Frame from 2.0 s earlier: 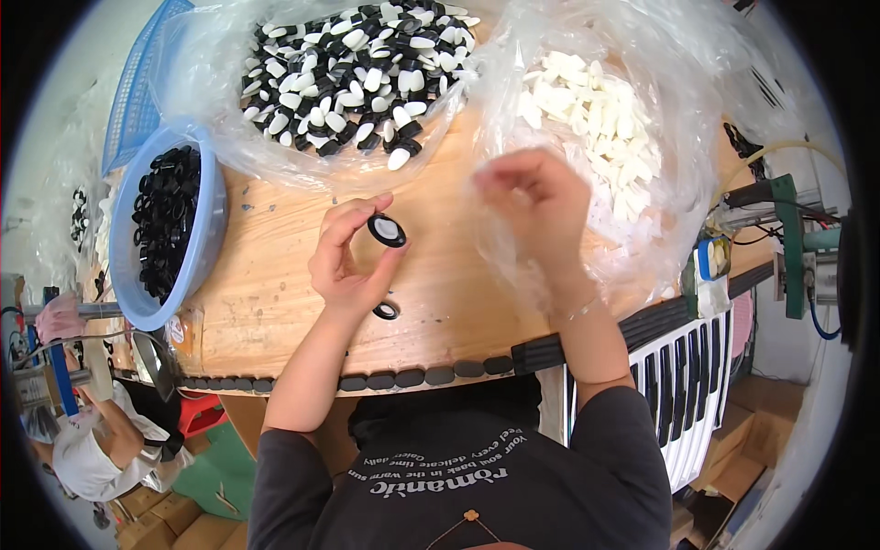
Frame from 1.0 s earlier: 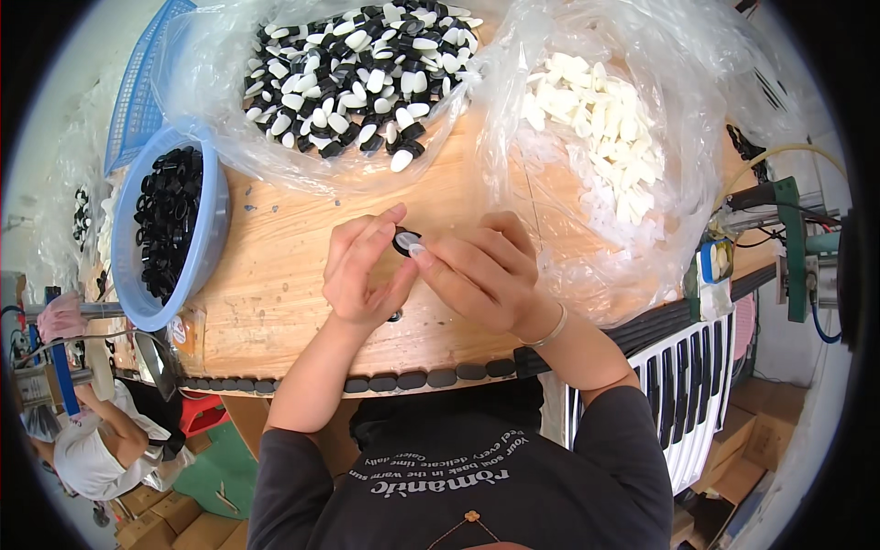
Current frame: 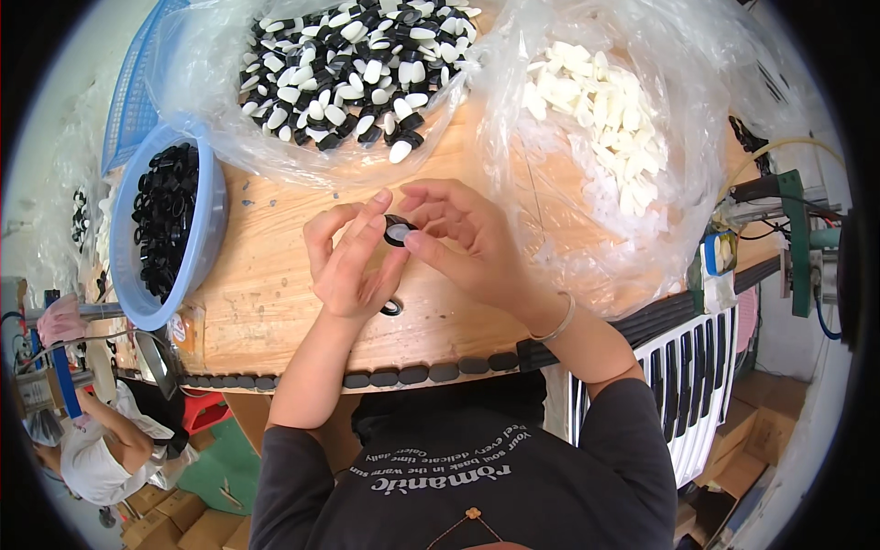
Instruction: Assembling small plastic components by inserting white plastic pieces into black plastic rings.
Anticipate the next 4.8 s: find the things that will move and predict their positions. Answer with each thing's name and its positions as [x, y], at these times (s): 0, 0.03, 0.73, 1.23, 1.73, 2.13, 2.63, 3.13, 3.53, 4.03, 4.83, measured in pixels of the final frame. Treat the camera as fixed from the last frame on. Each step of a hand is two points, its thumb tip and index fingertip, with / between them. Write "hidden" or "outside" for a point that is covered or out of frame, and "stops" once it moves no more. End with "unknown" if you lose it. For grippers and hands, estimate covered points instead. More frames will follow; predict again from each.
black ring with white tip: [397, 231] [399, 231] [406, 232] [411, 231] [409, 219] [394, 206] [394, 210] [405, 214] [412, 210] [418, 195] [419, 200]
left hand: [403, 233]/[379, 213] [404, 234]/[381, 214] [413, 235]/[394, 214] [414, 232]/[399, 214] [416, 223]/[402, 203] [405, 215]/[385, 193] [410, 232]/[382, 191] [416, 231]/[394, 192] [415, 226]/[407, 198] [405, 216]/[387, 190] [406, 218]/[394, 181]
right hand: [411, 241]/[411, 196] [409, 243]/[406, 199] [411, 239]/[404, 217] [408, 236]/[403, 217] [408, 222]/[405, 211] [456, 179]/[453, 176] [516, 130]/[518, 131] [527, 135]/[532, 132] [422, 223]/[427, 212] [440, 200]/[438, 197] [436, 211]/[436, 207]

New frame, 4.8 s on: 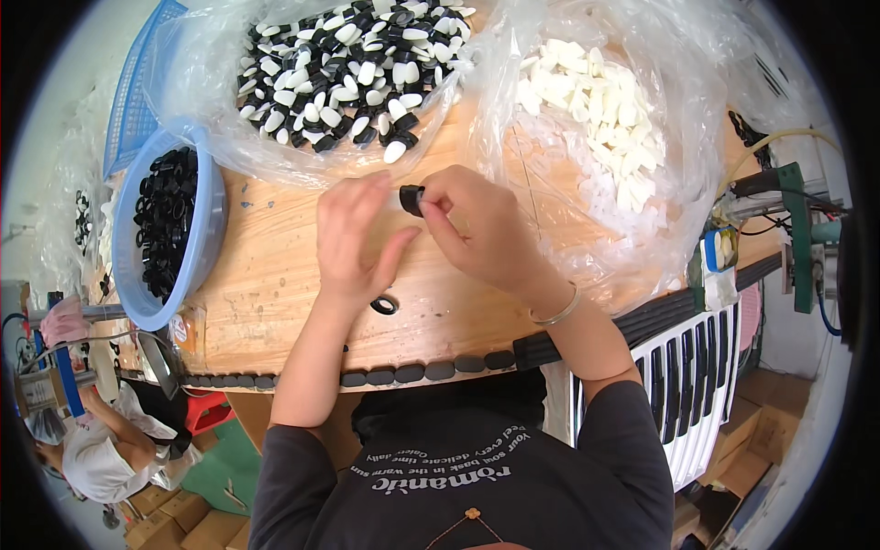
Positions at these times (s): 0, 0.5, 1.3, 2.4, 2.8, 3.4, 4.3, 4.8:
black ring with white tip: [411, 199] [398, 223] [400, 214] [406, 218] [402, 218] [413, 219] stops
left hand: [399, 218]/[385, 180] [406, 226]/[389, 190] [402, 220]/[388, 184] [407, 227]/[396, 195] [406, 225]/[392, 191] [416, 228]/[401, 194] [411, 223]/[400, 190] [419, 224]/[406, 193]
right hand: [428, 210]/[428, 206] [407, 223]/[397, 209] [420, 221]/[424, 215] [428, 228]/[425, 213] [422, 230]/[428, 223] [435, 230]/[433, 218] [430, 211]/[434, 210] [431, 219]/[432, 212]

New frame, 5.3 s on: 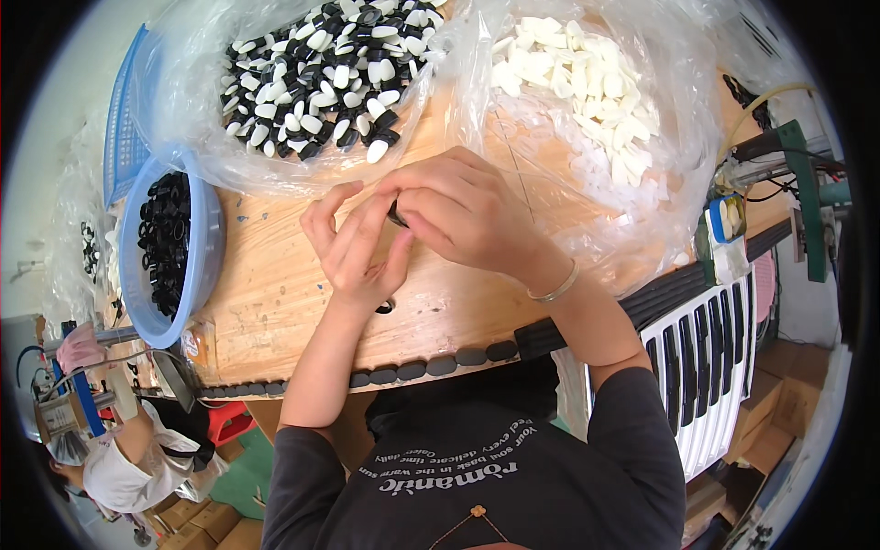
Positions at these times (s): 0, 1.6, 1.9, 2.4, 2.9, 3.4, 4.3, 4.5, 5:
black ring with white tip: [396, 213] [392, 212] [388, 214] [389, 220] [395, 228] [369, 194] [377, 204] [393, 208] [398, 216]
left hand: [406, 225]/[390, 191] [395, 223]/[379, 194] [399, 226]/[378, 195] [399, 227]/[377, 196] [404, 228]/[387, 194] [385, 209]/[358, 174] [386, 217]/[365, 186] [398, 221]/[376, 190] [404, 231]/[389, 198]
right hand: [406, 214]/[410, 210] [416, 224]/[416, 208] [399, 229]/[403, 211] [398, 213]/[398, 202] [395, 225]/[390, 218] [532, 140]/[530, 131] [499, 124]/[498, 125] [415, 192]/[422, 192] [416, 213]/[414, 206]

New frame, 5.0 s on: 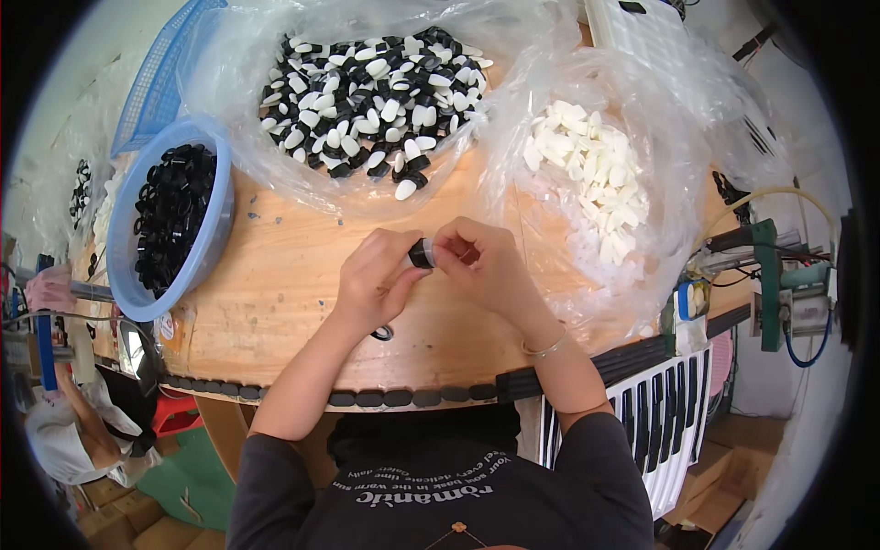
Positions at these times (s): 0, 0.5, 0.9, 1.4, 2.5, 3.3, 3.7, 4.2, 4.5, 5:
black oval plastic ring: [382, 331] [382, 331] [382, 331] [383, 330] [410, 251] [404, 245] [404, 254] [415, 236] [412, 240] [416, 233]
white plastic piece: hidden hidden hidden hidden [608, 189] [430, 234] [418, 256] [429, 246] [426, 244] [423, 231]
left hand: [421, 268]/[419, 235] [423, 278]/[423, 239] [402, 249]/[401, 243] [386, 335]/[395, 307] [410, 264]/[405, 242] [406, 257]/[404, 235] [408, 261]/[403, 241] [405, 253]/[404, 241] [401, 255]/[398, 246] [395, 249]/[394, 238]
right hand: [436, 255]/[436, 247] [424, 261]/[409, 237] [425, 247]/[420, 227] [454, 128]/[460, 114] [585, 182]/[592, 175] [457, 238]/[452, 227] [423, 263]/[413, 251] [425, 248]/[413, 235] [422, 251]/[407, 243] [423, 248]/[436, 214]

